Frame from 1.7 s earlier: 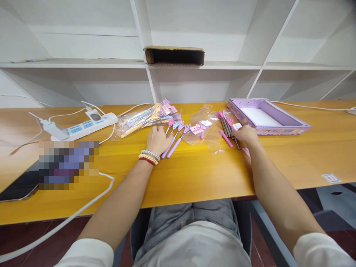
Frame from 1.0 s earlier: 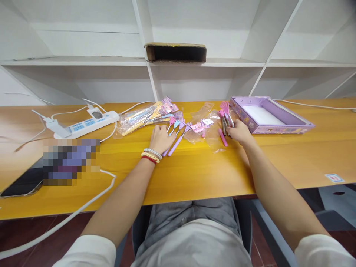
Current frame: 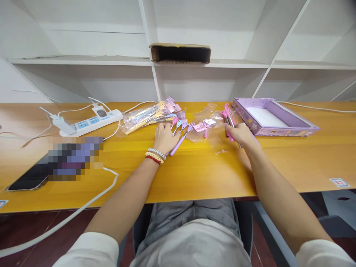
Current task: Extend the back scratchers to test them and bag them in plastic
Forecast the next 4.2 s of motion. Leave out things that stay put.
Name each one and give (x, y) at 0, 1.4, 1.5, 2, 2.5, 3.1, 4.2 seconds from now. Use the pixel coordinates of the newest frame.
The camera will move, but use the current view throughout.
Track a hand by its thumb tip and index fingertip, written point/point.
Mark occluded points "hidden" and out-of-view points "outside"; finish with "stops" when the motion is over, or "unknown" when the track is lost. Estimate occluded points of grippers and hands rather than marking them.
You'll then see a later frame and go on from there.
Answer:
metal back scratcher with pink claw: (229, 119) (228, 119) (228, 122) (229, 121) (230, 120) (224, 125) (213, 138)
pink handle sleeve: (230, 136) (198, 141) (199, 141) (199, 142) (196, 139) (192, 139) (185, 141)
left hand: (179, 132)/(173, 127) (196, 146)/(203, 139) (196, 147)/(203, 140) (197, 147)/(202, 142) (195, 142)/(200, 138) (195, 141)/(195, 139) (191, 143)/(189, 143)
right hand: (226, 126)/(230, 138) (229, 113)/(221, 126) (231, 112)/(223, 124) (228, 114)/(221, 124) (226, 115)/(220, 123) (217, 126)/(210, 130) (217, 131)/(225, 140)

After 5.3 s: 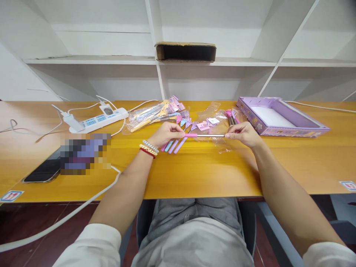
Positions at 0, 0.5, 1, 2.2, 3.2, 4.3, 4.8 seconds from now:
metal back scratcher with pink claw: (214, 136) (213, 139) (216, 141) (211, 141) (190, 125) (195, 129) (195, 129)
pink handle sleeve: (189, 136) (192, 139) (195, 141) (198, 142) (182, 134) (186, 138) (186, 138)
left hand: (186, 136)/(183, 136) (191, 141)/(191, 142) (194, 141)/(193, 142) (198, 144)/(196, 144) (185, 132)/(181, 139) (186, 140)/(182, 141) (185, 141)/(184, 141)
right hand: (225, 137)/(227, 138) (218, 141)/(220, 144) (217, 133)/(217, 143) (213, 141)/(217, 144) (230, 118)/(225, 124) (241, 114)/(235, 123) (234, 128)/(232, 128)

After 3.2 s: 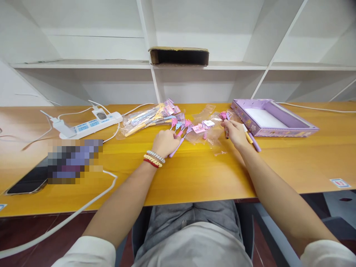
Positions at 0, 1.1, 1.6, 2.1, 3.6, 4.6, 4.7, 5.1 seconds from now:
pink handle sleeve: hidden hidden hidden hidden (211, 135) (214, 136) (210, 135) (194, 140)
left hand: (181, 135)/(176, 143) (182, 143)/(177, 144) (181, 144)/(179, 144) (183, 144)/(180, 146) (183, 144)/(180, 145) (186, 141)/(182, 145) (190, 139)/(185, 146) (194, 134)/(192, 140)
right hand: (224, 121)/(220, 126) (235, 117)/(230, 125) (229, 130)/(227, 130) (211, 146)/(209, 148) (208, 137)/(214, 136) (221, 134)/(225, 133) (220, 136)/(224, 133) (200, 152)/(204, 148)

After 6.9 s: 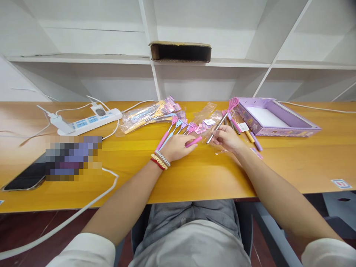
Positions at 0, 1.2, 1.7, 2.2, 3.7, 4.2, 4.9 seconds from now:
metal back scratcher with pink claw: (221, 122) (230, 127) (229, 127) (236, 125) (217, 139) (217, 141) (215, 143)
pink handle sleeve: (194, 142) (195, 142) (198, 143) (201, 143) (177, 138) (175, 139) (191, 142)
left hand: (197, 144)/(197, 142) (196, 144)/(197, 145) (200, 143)/(194, 152) (202, 143)/(200, 151) (177, 135)/(178, 131) (178, 136)/(178, 132) (192, 142)/(190, 140)
right hand: (212, 133)/(213, 133) (211, 135)/(211, 134) (212, 136)/(211, 135) (221, 123)/(217, 125) (220, 129)/(230, 139) (219, 134)/(223, 141) (208, 140)/(214, 142)

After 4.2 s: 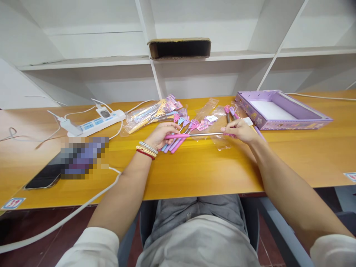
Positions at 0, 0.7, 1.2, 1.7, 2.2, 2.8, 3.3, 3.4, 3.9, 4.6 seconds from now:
metal back scratcher with pink claw: (211, 134) (209, 137) (207, 138) (208, 138) (209, 138) (207, 138) (205, 138) (208, 140) stops
pink handle sleeve: (177, 136) (193, 139) (197, 140) (199, 139) (201, 139) (197, 139) (196, 138) (199, 140) stops
left hand: (179, 133)/(179, 129) (194, 138)/(192, 137) (199, 140)/(194, 141) (199, 141)/(194, 140) (199, 141)/(194, 140) (193, 142)/(192, 139) (192, 140)/(190, 138) (194, 142)/(191, 140) (198, 144)/(194, 141) (197, 144)/(195, 141)
right hand: (221, 130)/(226, 136) (210, 136)/(216, 138) (209, 136)/(217, 139) (209, 135)/(218, 138) (208, 135)/(217, 138) (208, 136)/(216, 141) (209, 138)/(216, 142) (209, 135)/(221, 142) (213, 133)/(224, 139) (214, 132)/(223, 139)

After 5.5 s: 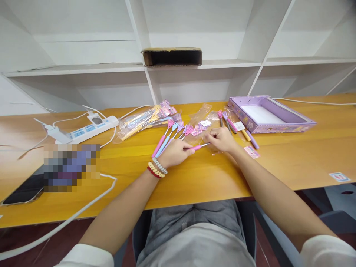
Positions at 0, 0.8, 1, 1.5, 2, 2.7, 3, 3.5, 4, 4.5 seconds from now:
metal back scratcher with pink claw: (205, 145) (164, 126) (165, 127) stops
pink handle sleeve: (194, 148) (157, 136) (159, 136) (156, 140) (152, 145) stops
metal back scratcher with pink claw: (221, 119) (221, 119) (221, 119) (221, 119) (220, 122) (196, 120) (179, 129) (182, 131) stops
pink handle sleeve: (233, 126) (233, 126) (233, 126) (233, 126) (233, 126) (233, 126) (233, 126) (230, 123) (230, 124) (230, 115)
left hand: (196, 150)/(194, 153) (160, 137)/(157, 143) (163, 135)/(160, 142) (170, 135)/(164, 128) (178, 139)/(175, 135) (185, 138)/(184, 135) (189, 136)/(188, 140) (189, 137)/(188, 141) stops
right hand: (206, 134)/(215, 142) (216, 123)/(214, 129) (216, 123)/(216, 130) (232, 118)/(230, 124) (220, 130)/(226, 132) (209, 131)/(214, 136) (194, 147)/(199, 149) (227, 125)/(226, 124) (230, 125)/(236, 127) (232, 119)/(234, 115)

